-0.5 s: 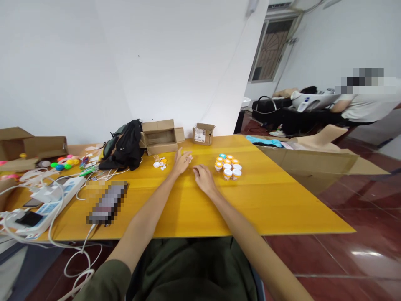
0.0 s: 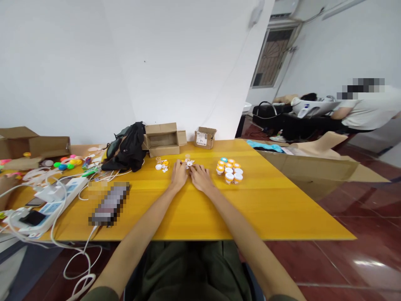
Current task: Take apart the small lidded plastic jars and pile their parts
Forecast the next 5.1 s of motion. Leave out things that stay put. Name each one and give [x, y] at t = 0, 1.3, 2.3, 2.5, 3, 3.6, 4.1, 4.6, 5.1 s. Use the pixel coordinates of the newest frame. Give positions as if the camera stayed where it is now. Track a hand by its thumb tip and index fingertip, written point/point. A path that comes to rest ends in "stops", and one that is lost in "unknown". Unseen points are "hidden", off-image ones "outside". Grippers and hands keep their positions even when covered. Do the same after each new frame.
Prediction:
small jar with orange and white top: [220, 170] [220, 170] hidden hidden [209, 178] [193, 175] [191, 175] stops
left hand: [183, 171]/[188, 167] [180, 170]/[186, 163] [182, 163]/[184, 164] [181, 166]/[184, 166] [180, 166]/[185, 166] [194, 176]/[197, 170] [195, 180]/[192, 175] [195, 186]/[193, 180] [196, 185]/[189, 176]
right hand: [191, 173]/[188, 169] [194, 167]/[189, 165] [216, 173]/[213, 169] [218, 175]/[214, 173] [209, 180]/[206, 179] [192, 181]/[192, 173] [191, 179]/[194, 177] [190, 179]/[191, 180] [190, 181]/[189, 176]

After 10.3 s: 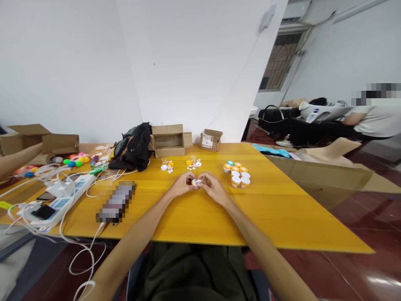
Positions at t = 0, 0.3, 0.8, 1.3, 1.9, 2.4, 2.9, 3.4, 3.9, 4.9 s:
small jar with orange and white top: [195, 181] [193, 181] [191, 176] [192, 176] [195, 177] [197, 181] [196, 183] [196, 183] [190, 179] [186, 182]
left hand: [200, 189]/[195, 182] [197, 189]/[193, 180] [195, 184]/[191, 174] [198, 184]/[193, 174] [201, 184]/[199, 178] [197, 185]/[196, 187] [200, 186]/[196, 187] [198, 187]/[197, 188] [194, 182]/[195, 181] [192, 187]/[189, 183]
right hand: [198, 183]/[197, 181] [199, 180]/[200, 175] [201, 181]/[200, 173] [203, 180]/[199, 177] [196, 180]/[199, 177] [193, 185]/[195, 183] [193, 186]/[193, 185] [193, 187]/[193, 186] [196, 186]/[194, 183] [190, 187]/[187, 188]

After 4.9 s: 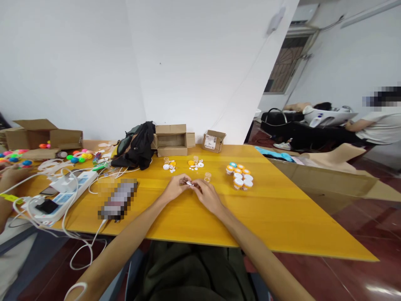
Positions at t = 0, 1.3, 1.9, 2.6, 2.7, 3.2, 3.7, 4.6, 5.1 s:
left hand: [194, 187]/[191, 183] [194, 184]/[192, 189] [193, 185]/[192, 189] [194, 189]/[195, 187] [194, 190]/[195, 188] [190, 184]/[192, 186] [190, 180]/[190, 186] [197, 190]/[194, 186] [197, 189]/[194, 185]
right hand: [192, 187]/[189, 188] [193, 188]/[193, 193] [194, 187]/[195, 196] stops

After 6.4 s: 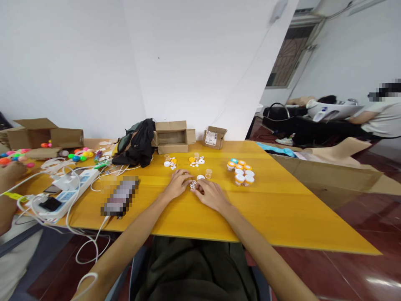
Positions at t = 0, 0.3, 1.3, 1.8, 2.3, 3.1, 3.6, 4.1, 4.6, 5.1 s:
left hand: [190, 181]/[195, 179] [190, 181]/[194, 180] [197, 186]/[197, 179] [196, 186]/[195, 180] [196, 185]/[195, 180] [192, 182]/[193, 175] [195, 184]/[194, 177] [197, 188]/[196, 179] [196, 187]/[196, 179] [190, 179]/[190, 171]
right hand: [193, 189]/[194, 190] [203, 181]/[198, 180] [194, 181]/[197, 180] [193, 182]/[197, 180] [194, 183]/[197, 178] [201, 183]/[197, 180] [198, 182]/[193, 183] [197, 182]/[195, 185] [197, 183]/[196, 186] [198, 185]/[198, 187]

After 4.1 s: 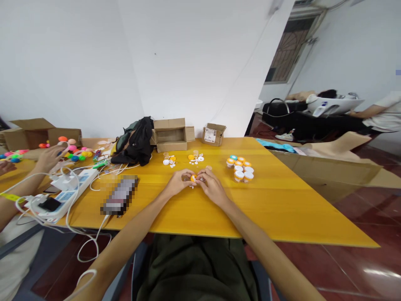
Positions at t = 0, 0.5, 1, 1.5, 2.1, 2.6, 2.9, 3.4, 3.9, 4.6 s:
left hand: [197, 185]/[195, 177] [196, 185]/[195, 176] [189, 177]/[189, 169] [192, 179]/[194, 171] [196, 184]/[201, 178] [196, 183]/[201, 177] [195, 183]/[201, 179] [190, 177]/[192, 169] stops

